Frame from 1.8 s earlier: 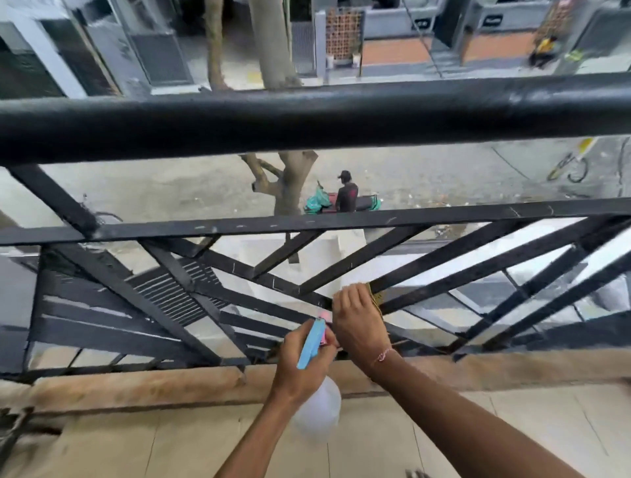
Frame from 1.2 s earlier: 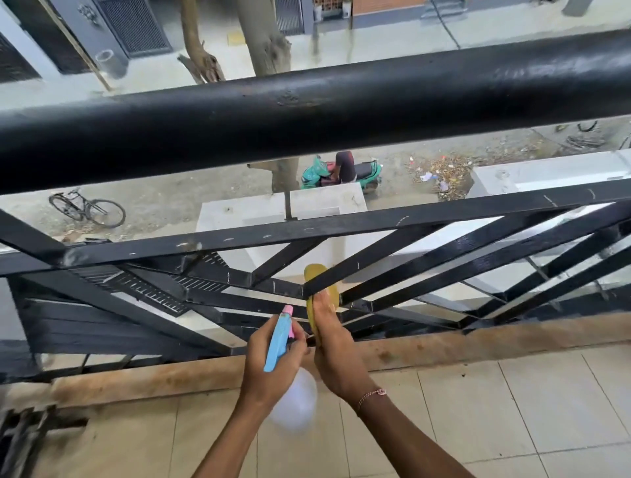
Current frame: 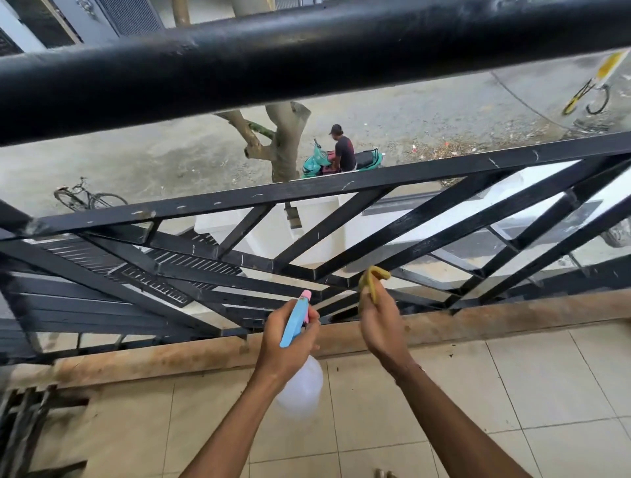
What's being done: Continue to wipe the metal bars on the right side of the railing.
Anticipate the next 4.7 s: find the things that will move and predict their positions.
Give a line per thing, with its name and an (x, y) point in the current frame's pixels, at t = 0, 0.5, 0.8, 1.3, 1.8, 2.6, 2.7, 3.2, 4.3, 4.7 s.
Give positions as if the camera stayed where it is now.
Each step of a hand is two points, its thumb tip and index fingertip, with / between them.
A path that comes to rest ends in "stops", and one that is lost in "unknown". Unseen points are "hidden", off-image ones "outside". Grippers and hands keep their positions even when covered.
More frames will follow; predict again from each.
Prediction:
translucent spray bottle with blue and pink nozzle: (302, 380) (295, 373) (288, 378) (292, 378) (296, 379) (297, 384) (278, 394) (239, 404) (187, 400) (156, 408)
yellow cleaning cloth: (372, 281) (336, 283) (329, 274) (335, 290) (314, 269) (411, 222) (383, 254) (310, 296) (231, 297) (166, 251)
left hand: (316, 317)/(317, 318) (311, 316)/(312, 314) (304, 315)/(301, 312) (303, 317)/(302, 312) (312, 314)/(313, 312) (314, 305)/(307, 311) (291, 315)/(279, 324) (260, 320)/(248, 324) (213, 305)/(196, 308) (167, 318)/(154, 310)
right hand: (368, 290)/(360, 279) (334, 323)/(335, 282) (323, 303)/(320, 276) (337, 288)/(339, 263) (322, 306)/(310, 272) (443, 269)/(418, 222) (402, 285)/(377, 255) (325, 302)/(312, 288) (240, 301)/(213, 278) (157, 279)/(179, 252)

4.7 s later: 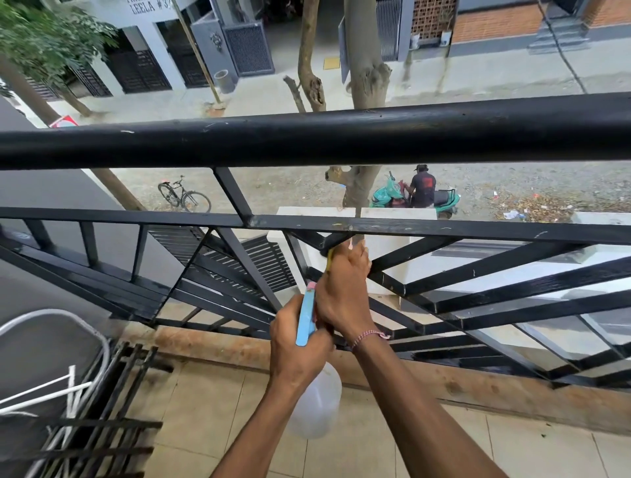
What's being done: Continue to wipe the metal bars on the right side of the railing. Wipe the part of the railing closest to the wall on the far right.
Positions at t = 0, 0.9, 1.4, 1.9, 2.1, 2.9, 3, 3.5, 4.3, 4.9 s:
translucent spray bottle with blue and pink nozzle: (317, 393) (325, 395) (351, 414) (355, 415) (356, 414) (402, 412) (406, 411) (402, 412) (402, 409) (377, 408)
yellow cleaning cloth: (331, 258) (356, 282) (410, 276) (398, 272) (402, 271) (465, 272) (526, 251) (455, 276) (500, 253) (417, 278)
left hand: (326, 316)/(324, 307) (341, 313)/(340, 314) (368, 332)/(368, 334) (373, 331)/(373, 330) (373, 330)/(372, 333) (422, 329)/(419, 329) (427, 329)/(426, 329) (427, 331)/(420, 326) (427, 328)/(421, 324) (393, 331)/(391, 328)
right hand: (326, 281)/(336, 261) (397, 317)/(368, 287) (388, 307)/(392, 279) (392, 315)/(400, 273) (394, 307)/(402, 276) (438, 304)/(442, 280) (492, 286)/(503, 263) (419, 299)/(425, 287) (527, 265)/(517, 239) (412, 310)/(398, 289)

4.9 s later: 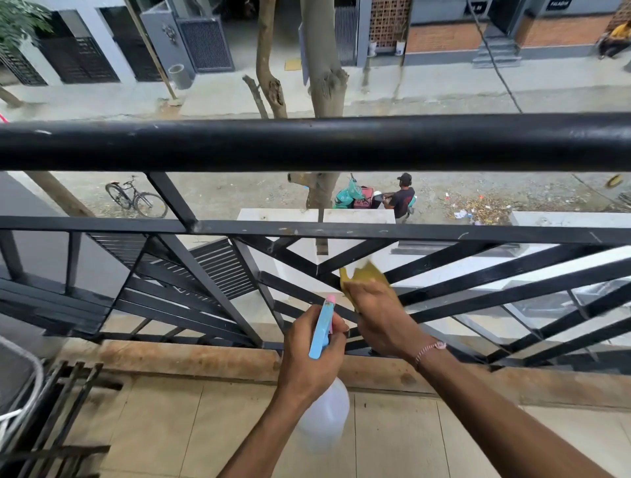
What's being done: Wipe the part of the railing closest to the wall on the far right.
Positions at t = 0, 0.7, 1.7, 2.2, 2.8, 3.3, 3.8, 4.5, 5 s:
translucent spray bottle with blue and pink nozzle: (324, 406) (229, 403) (198, 390) (228, 398) (359, 425) (484, 442) (552, 438) outside outside
yellow cleaning cloth: (365, 277) (350, 274) (358, 255) (412, 300) (539, 317) outside outside outside outside
left hand: (340, 330)/(339, 327) (251, 282)/(245, 290) (244, 283)/(232, 289) (289, 300)/(276, 304) (410, 317)/(398, 320) (531, 321)/(522, 325) (597, 320)/(587, 323) outside outside
right hand: (360, 308)/(347, 288) (358, 265)/(342, 250) (377, 243)/(364, 228) (437, 294)/(426, 268) (563, 308)/(537, 288) outside outside outside outside

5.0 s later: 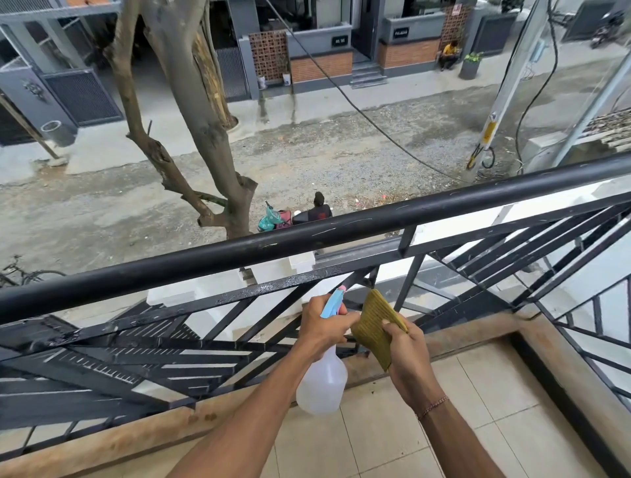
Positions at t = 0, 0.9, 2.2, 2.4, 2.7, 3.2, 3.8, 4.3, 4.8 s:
translucent spray bottle with blue and pink nozzle: (322, 378) (320, 365) (166, 418) (135, 431) (82, 452) (22, 476) (65, 458) (178, 416) (287, 378)
yellow cleaning cloth: (376, 325) (384, 238) (252, 289) (217, 298) (158, 317) (73, 335) (69, 328) (184, 301) (291, 276)
left hand: (357, 316)/(346, 314) (352, 306)/(345, 306) (186, 344)/(183, 351) (152, 355)/(153, 360) (97, 375)/(95, 380) (37, 386)/(31, 391) (82, 372)/(82, 370) (192, 341)/(192, 342) (296, 310)/(295, 311)
right hand: (386, 320)/(380, 310) (385, 277)/(383, 238) (231, 310)/(240, 284) (194, 323)/(203, 293) (129, 341)/(137, 311) (32, 366)/(51, 328) (92, 361)/(72, 332) (215, 336)/(194, 300) (311, 298)/(298, 272)

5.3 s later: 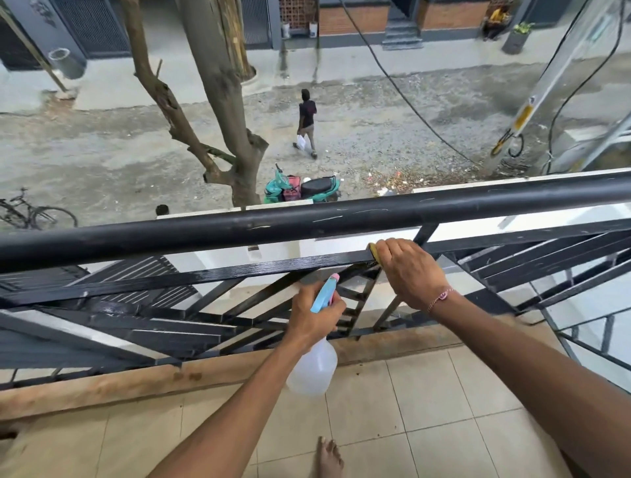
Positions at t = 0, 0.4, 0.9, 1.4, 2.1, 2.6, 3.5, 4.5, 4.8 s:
translucent spray bottle with blue and pink nozzle: (313, 365) (295, 374) (229, 385) (113, 425) outside (1, 445) (13, 441) (104, 419) (104, 423)
yellow cleaning cloth: (375, 252) (318, 260) (247, 269) (167, 279) (19, 331) (68, 332) (65, 322) (219, 333) (183, 341)
left hand: (340, 300)/(337, 297) (318, 310)/(317, 309) (249, 312)/(247, 311) (128, 342)/(125, 342) (13, 370)/(13, 368) (19, 371)/(21, 371) (25, 378)/(23, 378) (123, 371)/(122, 373) (123, 375)/(122, 373)
right hand: (387, 259)/(379, 248) (373, 257)/(377, 252) (272, 269)/(276, 266) (120, 305)/(121, 280) (38, 317)/(17, 308) (78, 322)/(67, 322) (72, 348)/(72, 307) (201, 369)/(218, 338) (153, 359)/(178, 336)

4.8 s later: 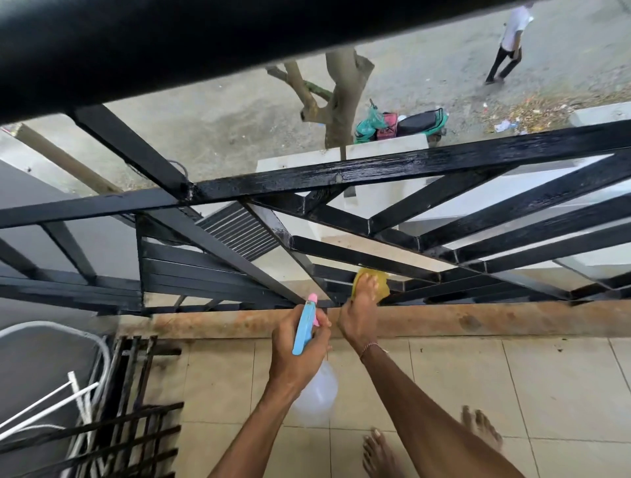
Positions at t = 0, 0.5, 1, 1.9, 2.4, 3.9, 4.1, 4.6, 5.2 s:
translucent spray bottle with blue and pink nozzle: (315, 386) (326, 371) (330, 368) (318, 380) (314, 379) outside outside outside outside
yellow cleaning cloth: (372, 284) (334, 269) (388, 294) (367, 290) (346, 297) hidden hidden hidden hidden
left hand: (324, 323)/(325, 321) (334, 318)/(328, 303) (340, 320)/(338, 317) (332, 332)/(328, 331) (328, 332)/(324, 331) (156, 361)/(148, 377) outside outside outside
right hand: (338, 303)/(362, 277) (333, 312)/(329, 269) (354, 313)/(362, 298) (365, 325)/(366, 292) (337, 315)/(337, 289) unknown

